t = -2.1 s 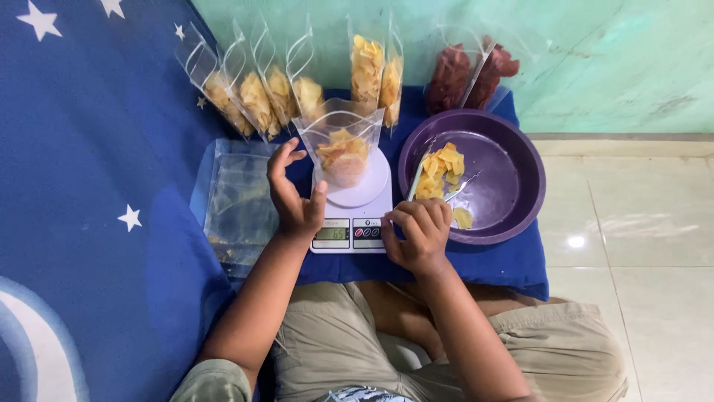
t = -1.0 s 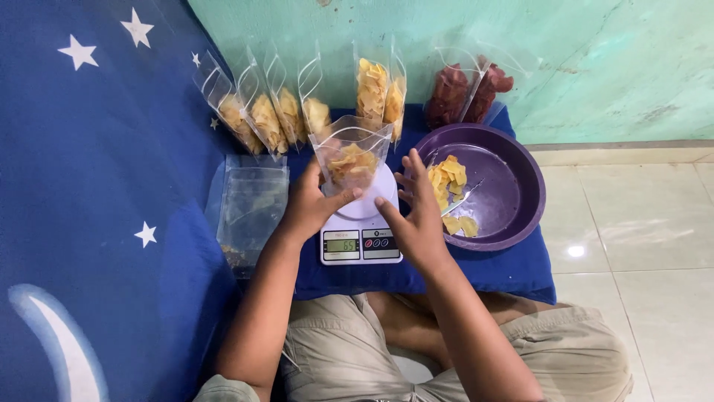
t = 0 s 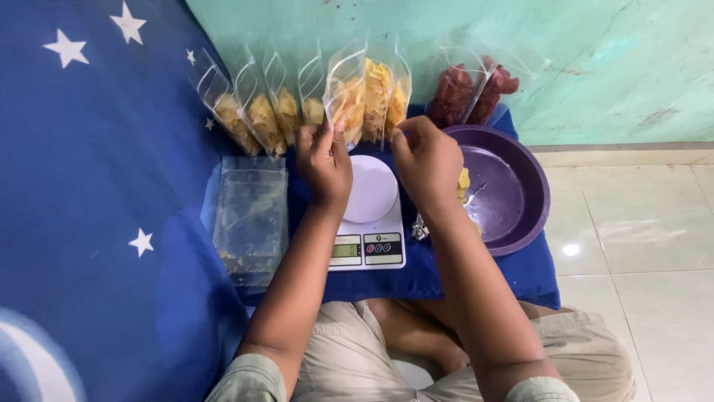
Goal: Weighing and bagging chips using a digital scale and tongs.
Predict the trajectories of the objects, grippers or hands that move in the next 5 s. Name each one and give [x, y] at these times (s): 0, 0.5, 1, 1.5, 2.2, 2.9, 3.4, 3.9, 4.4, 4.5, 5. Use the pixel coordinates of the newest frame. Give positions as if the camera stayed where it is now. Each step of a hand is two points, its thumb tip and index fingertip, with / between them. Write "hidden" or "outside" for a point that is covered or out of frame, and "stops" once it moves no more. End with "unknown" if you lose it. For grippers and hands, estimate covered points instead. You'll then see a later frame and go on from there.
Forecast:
fuller clear zip bag of yellow chips: [377, 94] [377, 94] [374, 85] [374, 87] [372, 87] [367, 72] [365, 79] [356, 100] [362, 111] stops
left hand: [341, 124]/[336, 109] [344, 124]/[335, 104] [344, 127]/[345, 118] [346, 130]/[345, 137] [358, 139]/[353, 140] [358, 138]/[355, 138] [360, 135]/[348, 143] [385, 173]/[346, 98] [393, 172]/[347, 99] stops
right hand: [395, 136]/[399, 134] [397, 136]/[402, 136] [395, 120]/[402, 125] [395, 124]/[403, 123] [395, 128]/[403, 127] [392, 118]/[400, 132] [400, 141]/[407, 163] [379, 164]/[382, 166] [410, 121]/[429, 143] [405, 122]/[424, 137] [420, 119]/[430, 129]

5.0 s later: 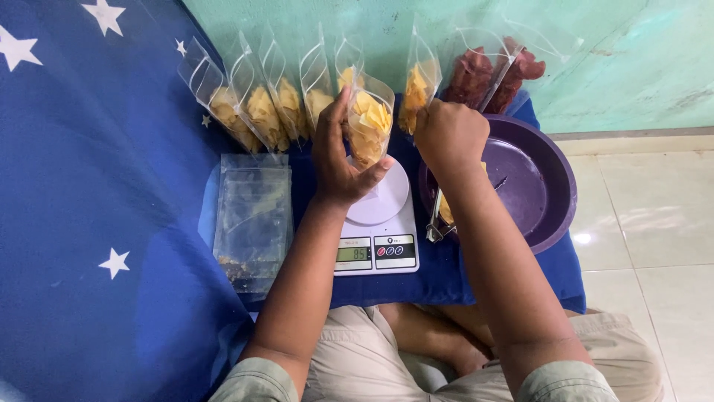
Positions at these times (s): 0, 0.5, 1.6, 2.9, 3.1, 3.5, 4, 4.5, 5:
fuller clear zip bag of yellow chips: [369, 124] [368, 126] [361, 138] [366, 140] [366, 153] [350, 171] stops
metal tongs: [441, 217] [441, 217] [450, 194] [447, 208] stops
left hand: [396, 166]/[348, 89] [393, 165]/[351, 92] [383, 175]/[340, 108] [387, 178]/[344, 99] [386, 189]/[342, 111] [378, 220]/[325, 136] [375, 223]/[337, 150] [382, 218]/[339, 154] [381, 215]/[341, 156]
right hand: [424, 111]/[435, 121] [425, 111]/[437, 121] [406, 258]/[414, 251] [393, 253]/[401, 246] [396, 251]/[403, 247] [359, 259]/[367, 242] [348, 250]/[367, 226] [345, 252]/[362, 225] [345, 250]/[361, 224]

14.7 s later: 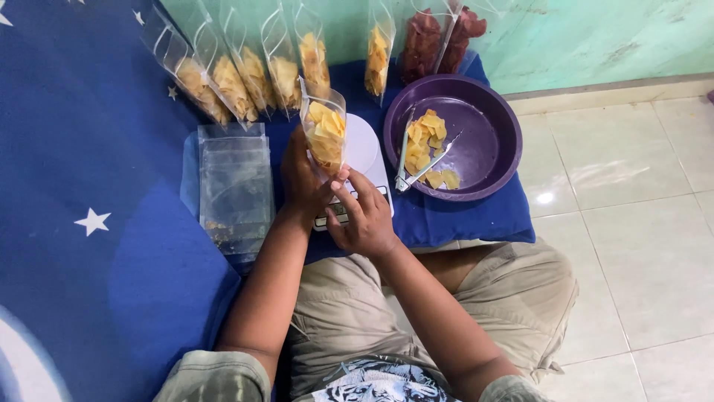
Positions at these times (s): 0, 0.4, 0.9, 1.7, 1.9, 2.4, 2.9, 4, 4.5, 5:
fuller clear zip bag of yellow chips: [325, 131] [319, 132] [322, 140] [339, 159] [335, 161] [330, 154] [328, 157] [335, 177] [302, 150] [305, 149]
left hand: [356, 176]/[317, 121] [354, 175]/[313, 121] [352, 190]/[312, 126] [308, 167]/[332, 145] [307, 165]/[334, 142] [304, 127]/[336, 147] [304, 157]/[328, 146] [366, 214]/[325, 175] [331, 187]/[310, 165] [335, 169]/[305, 150]
right hand: [325, 210]/[331, 183] [323, 211]/[329, 182] [329, 210]/[350, 180] [342, 196]/[357, 177] [343, 199]/[356, 182] [343, 198]/[360, 175] [347, 191]/[352, 184] [345, 209]/[365, 184] [335, 215]/[355, 183] [393, 208]/[379, 185]

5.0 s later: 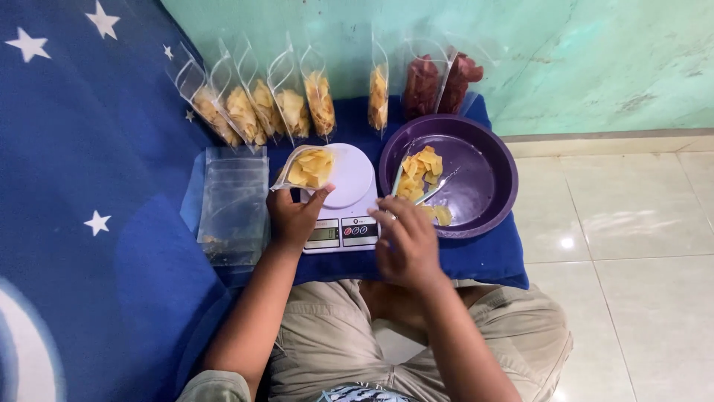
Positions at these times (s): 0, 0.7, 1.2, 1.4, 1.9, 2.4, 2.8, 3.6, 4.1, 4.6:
fuller clear zip bag of yellow chips: [307, 171] [311, 169] [308, 159] [304, 154] [305, 155] [305, 156] [305, 152] stops
metal tongs: [412, 189] [401, 177] [430, 160] [454, 201] [438, 211] [428, 216] [422, 224] [403, 227] [396, 218] [399, 217]
left hand: [334, 192]/[306, 172] [331, 191]/[303, 169] [331, 186]/[307, 175] [330, 184]/[304, 175] [332, 188]/[301, 168] [332, 189]/[300, 167] [334, 188]/[300, 165] [309, 188]/[294, 161] [275, 186]/[296, 159] [313, 187]/[299, 163]
right hand: [383, 234]/[369, 211] [403, 218]/[387, 196] [416, 202]/[426, 174] [441, 246]/[490, 212] [429, 238]/[456, 202] [405, 246]/[434, 210] [389, 243]/[419, 214] [369, 230]/[426, 221] [362, 225]/[414, 202] [366, 222]/[429, 190]

